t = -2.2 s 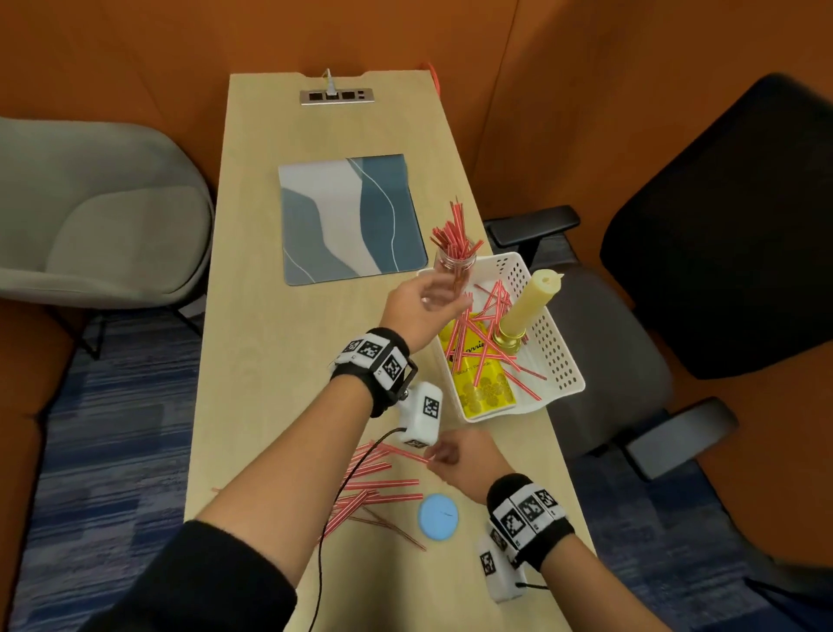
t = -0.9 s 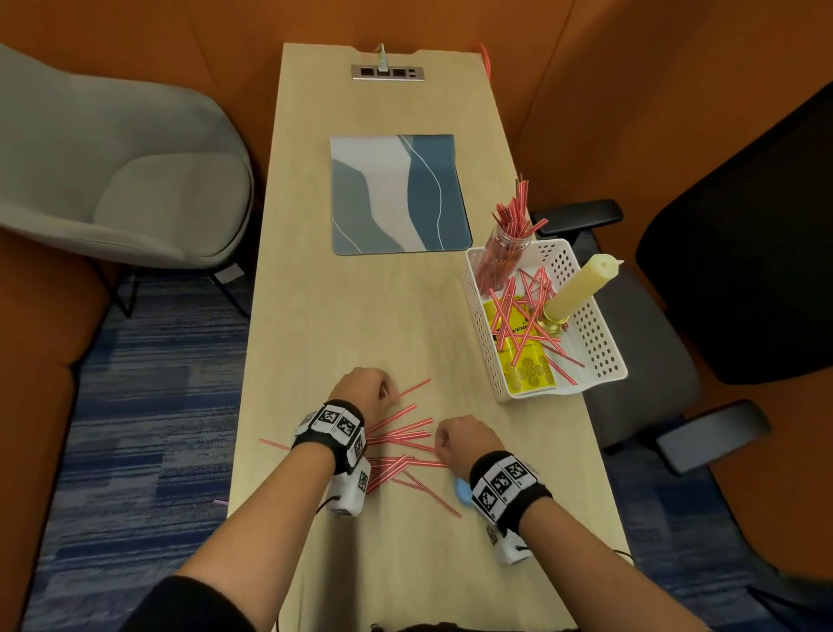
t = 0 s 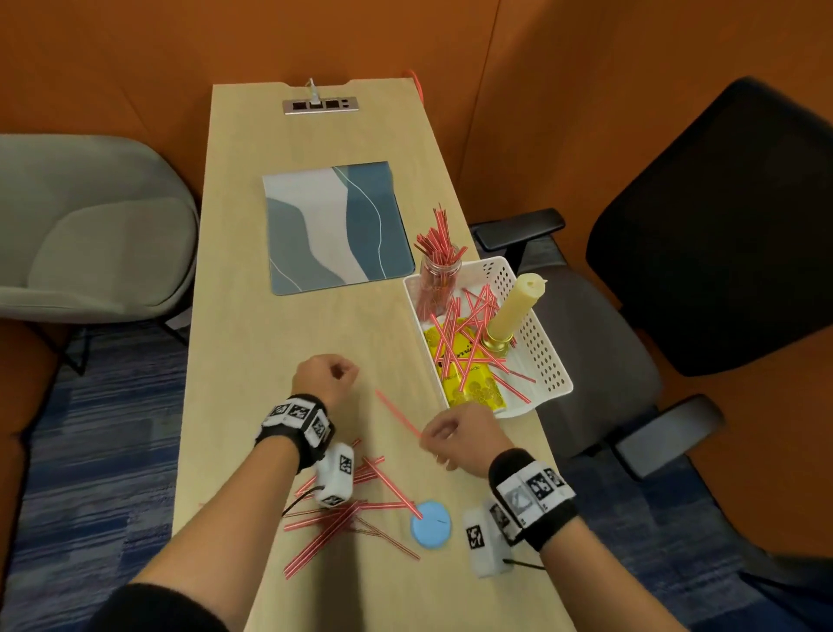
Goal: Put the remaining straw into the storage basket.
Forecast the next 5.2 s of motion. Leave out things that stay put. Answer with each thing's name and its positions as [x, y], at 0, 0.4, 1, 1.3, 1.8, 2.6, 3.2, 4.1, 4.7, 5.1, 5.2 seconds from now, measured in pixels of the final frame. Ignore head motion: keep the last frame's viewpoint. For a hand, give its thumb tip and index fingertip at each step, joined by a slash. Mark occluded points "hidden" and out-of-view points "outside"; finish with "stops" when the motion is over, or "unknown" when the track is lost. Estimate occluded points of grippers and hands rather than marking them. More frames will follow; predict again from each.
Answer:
red striped straw: hidden [344, 453] [340, 451] [399, 368] hidden hidden hidden hidden hidden hidden hidden
red striped straw: [394, 489] [394, 489] [386, 466] [402, 461] hidden hidden hidden hidden hidden hidden hidden
red striped straw: hidden hidden hidden hidden [359, 469] [338, 463] hidden hidden hidden hidden hidden
red striped straw: hidden hidden hidden hidden [381, 509] [351, 508] [379, 478] hidden hidden hidden hidden
red striped straw: hidden hidden hidden hidden [355, 475] [355, 475] [351, 475] [345, 473] [360, 379] hidden hidden
red striped straw: hidden hidden hidden hidden hidden hidden hidden [338, 507] [348, 474] [381, 453] hidden
left hand: [359, 368]/[356, 376] [340, 477]/[334, 463] [318, 464]/[312, 460] [385, 380]/[380, 382] [349, 394]/[349, 399] [308, 476]/[312, 481] [448, 322]/[438, 323] [312, 495]/[308, 492] [306, 395]/[312, 399] [441, 316]/[432, 316] [426, 322]/[419, 325]
right hand: [425, 447]/[426, 446] [425, 407]/[434, 410] [403, 492]/[398, 488] [410, 482]/[412, 488] [454, 354]/[454, 366] [385, 495]/[385, 501] [400, 492]/[392, 485] [372, 495]/[367, 490] [377, 476]/[381, 476] [407, 475]/[409, 483] [425, 457]/[426, 464]

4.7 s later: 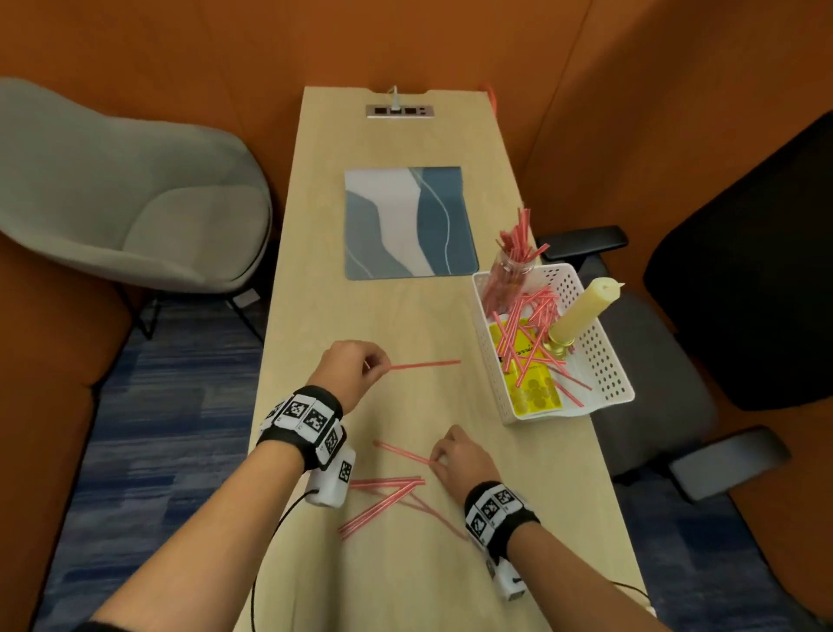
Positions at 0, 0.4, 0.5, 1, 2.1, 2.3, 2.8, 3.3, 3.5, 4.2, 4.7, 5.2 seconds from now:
red striped straw: [404, 453] [442, 434] hidden hidden hidden hidden hidden hidden hidden hidden hidden hidden
red striped straw: [387, 482] [387, 482] [387, 482] [387, 482] [452, 447] [484, 411] hidden hidden hidden hidden hidden hidden
red striped straw: hidden hidden hidden hidden [403, 463] [403, 463] [403, 463] [385, 472] [379, 465] hidden hidden hidden
red striped straw: hidden hidden hidden hidden [400, 482] [400, 482] [400, 482] [380, 491] [392, 497] [476, 444] hidden hidden
left hand: [381, 370]/[386, 374] [516, 310]/[506, 309] [500, 314]/[491, 317] [365, 482]/[359, 471] [515, 322]/[503, 328] [486, 316]/[471, 327] [367, 469]/[360, 460] [364, 482]/[357, 479] [358, 472]/[353, 474] [516, 311]/[509, 318] [431, 400]/[427, 402] [409, 505]/[408, 497]
right hand: [431, 459]/[434, 460] [466, 457]/[468, 465] [486, 442]/[488, 448] [458, 420]/[458, 415] [482, 473]/[469, 469] [517, 448]/[508, 441] [451, 441]/[443, 437] [417, 484]/[418, 486] [427, 487]/[427, 487] [491, 466]/[492, 462] [546, 365]/[552, 363] [446, 525]/[449, 513]

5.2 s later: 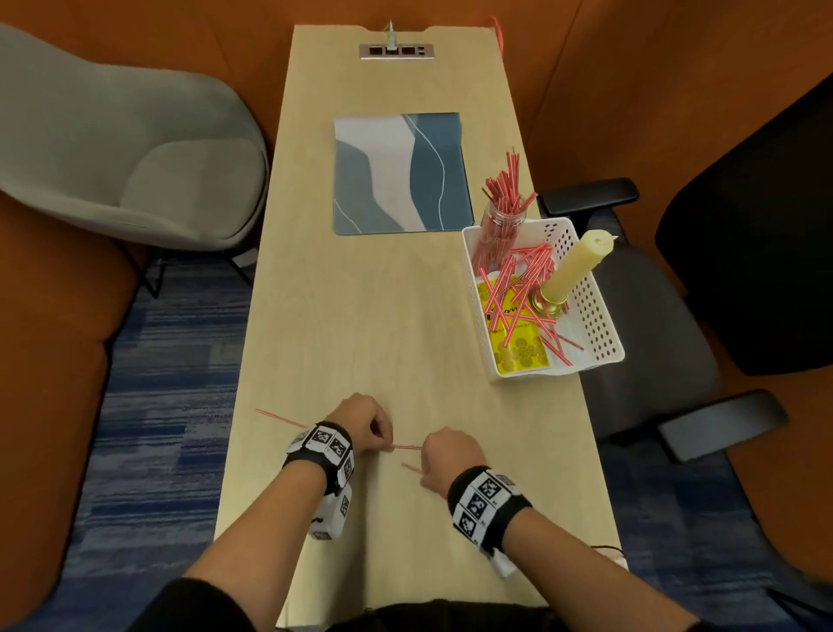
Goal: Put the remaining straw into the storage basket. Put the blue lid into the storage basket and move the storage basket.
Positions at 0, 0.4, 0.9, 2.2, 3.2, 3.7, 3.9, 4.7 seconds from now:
round blue lid: [467, 458] [467, 458] [467, 458] hidden [474, 444] [517, 309] [515, 301] [500, 311]
thin red straw: [406, 447] [403, 403] hidden hidden hidden hidden hidden hidden
thin red straw: [413, 468] [405, 463] [397, 453] hidden hidden hidden hidden hidden
thin red straw: [282, 418] [282, 418] hidden [305, 418] hidden hidden hidden hidden
left hand: [391, 454]/[390, 447] [375, 404]/[380, 408] [500, 256]/[498, 262] [291, 419]/[290, 419] [515, 256]/[512, 262] [429, 349]/[408, 310] [423, 359]/[406, 308] [458, 227]/[480, 229]
right hand: [426, 474]/[430, 463] [430, 463]/[428, 459] [418, 454]/[418, 446] [423, 422]/[420, 416] [466, 455]/[464, 425] [497, 316]/[505, 293] [505, 306]/[511, 280] [582, 361]/[634, 372]

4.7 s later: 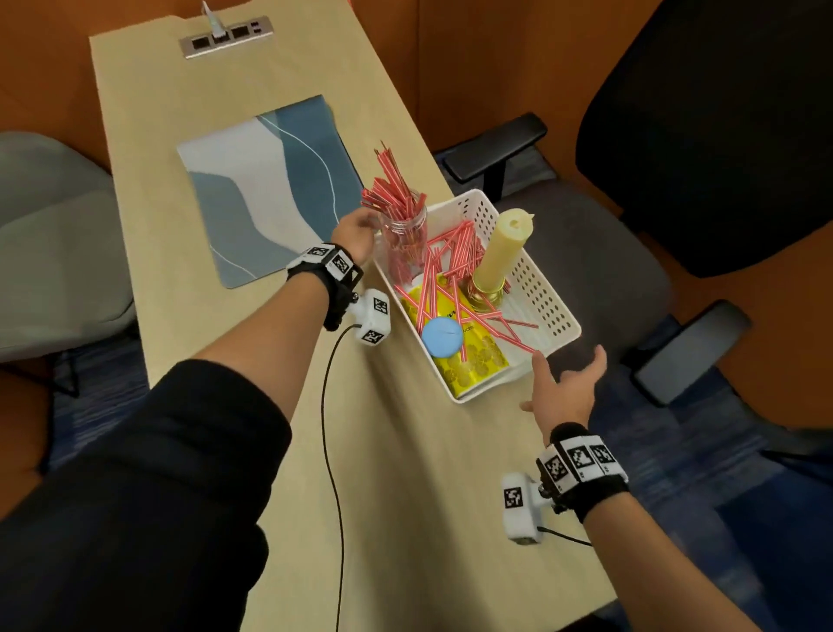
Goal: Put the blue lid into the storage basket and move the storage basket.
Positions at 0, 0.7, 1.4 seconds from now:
white plastic storage basket: [476, 295] [448, 270] [298, 184]
left hand: [357, 241]/[382, 237] [351, 223]/[373, 227] [205, 189]/[216, 182]
right hand: [537, 354]/[595, 344] [510, 322]/[530, 282] [382, 161]/[375, 145]

